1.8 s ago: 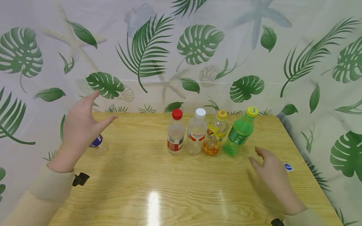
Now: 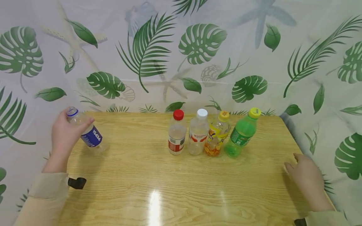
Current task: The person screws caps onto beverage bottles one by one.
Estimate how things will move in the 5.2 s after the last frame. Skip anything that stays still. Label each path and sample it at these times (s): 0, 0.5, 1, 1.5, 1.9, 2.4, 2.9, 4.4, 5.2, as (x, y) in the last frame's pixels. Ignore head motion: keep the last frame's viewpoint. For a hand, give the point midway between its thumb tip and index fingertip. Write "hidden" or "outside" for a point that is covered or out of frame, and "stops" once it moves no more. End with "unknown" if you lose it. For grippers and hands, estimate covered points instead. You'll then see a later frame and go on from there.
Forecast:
clear Pepsi bottle with blue label: (90, 133) (90, 134) (90, 134) (91, 134) (91, 134) (91, 133) (93, 130) (128, 133) (151, 143)
left hand: (94, 112) (98, 117) (101, 120) (102, 121) (101, 121) (103, 121) (109, 117) (145, 124) (166, 133)
right hand: (287, 155) (287, 159) (285, 161) (284, 164) stops

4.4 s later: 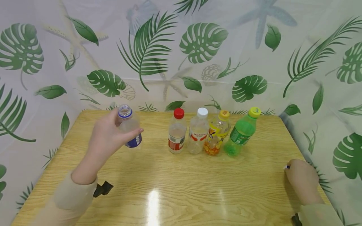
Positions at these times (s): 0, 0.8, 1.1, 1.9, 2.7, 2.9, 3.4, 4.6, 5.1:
clear Pepsi bottle with blue label: (131, 130) (153, 140) (162, 145) (179, 157) (186, 158) (185, 157) (182, 155) stops
left hand: (145, 122) (167, 131) (175, 137) (192, 151) (198, 152) (197, 150) (194, 149) stops

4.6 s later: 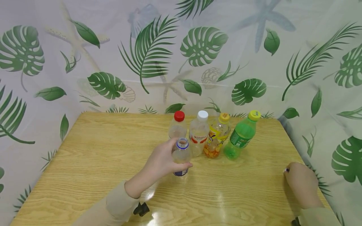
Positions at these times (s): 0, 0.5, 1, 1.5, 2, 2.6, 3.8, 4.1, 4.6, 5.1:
white and blue bottle cap: (287, 170) (286, 170) (286, 165) (291, 151) (295, 134) (283, 122) (240, 114) (229, 115) (213, 120) (189, 129)
right hand: (283, 167) (283, 166) (282, 162) (285, 149) (289, 137) (280, 121) (240, 113) (231, 114) (216, 117) (195, 126)

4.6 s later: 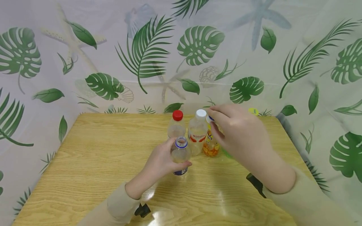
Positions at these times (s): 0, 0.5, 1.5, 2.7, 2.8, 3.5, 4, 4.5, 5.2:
white and blue bottle cap: (210, 119) (187, 128) (177, 144) (181, 139) stops
right hand: (214, 116) (193, 125) (184, 137) (187, 140) (187, 139) (185, 140) (185, 138) (183, 141) (182, 139)

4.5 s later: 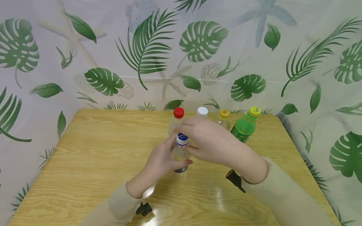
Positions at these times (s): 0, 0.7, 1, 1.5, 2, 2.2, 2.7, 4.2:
right hand: (184, 139) (183, 137) (186, 138) (184, 139) (188, 138) (187, 138) (187, 140) (191, 144)

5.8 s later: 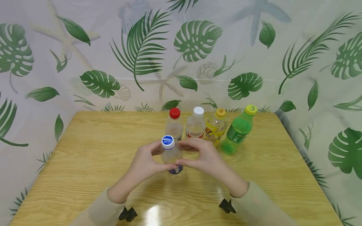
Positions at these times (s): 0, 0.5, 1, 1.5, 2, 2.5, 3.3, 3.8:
clear Pepsi bottle with blue label: (173, 157) (163, 152) (149, 144) (143, 138) (144, 133) (146, 129) stops
white and blue bottle cap: (168, 141) (158, 136) (144, 130) (138, 123) (138, 116) (140, 110) stops
left hand: (181, 150) (172, 146) (159, 139) (153, 134) (153, 130) (155, 124) (156, 125) (153, 124)
right hand: (182, 150) (174, 145) (163, 139) (157, 135) (156, 131) (156, 128) (157, 130) (157, 136)

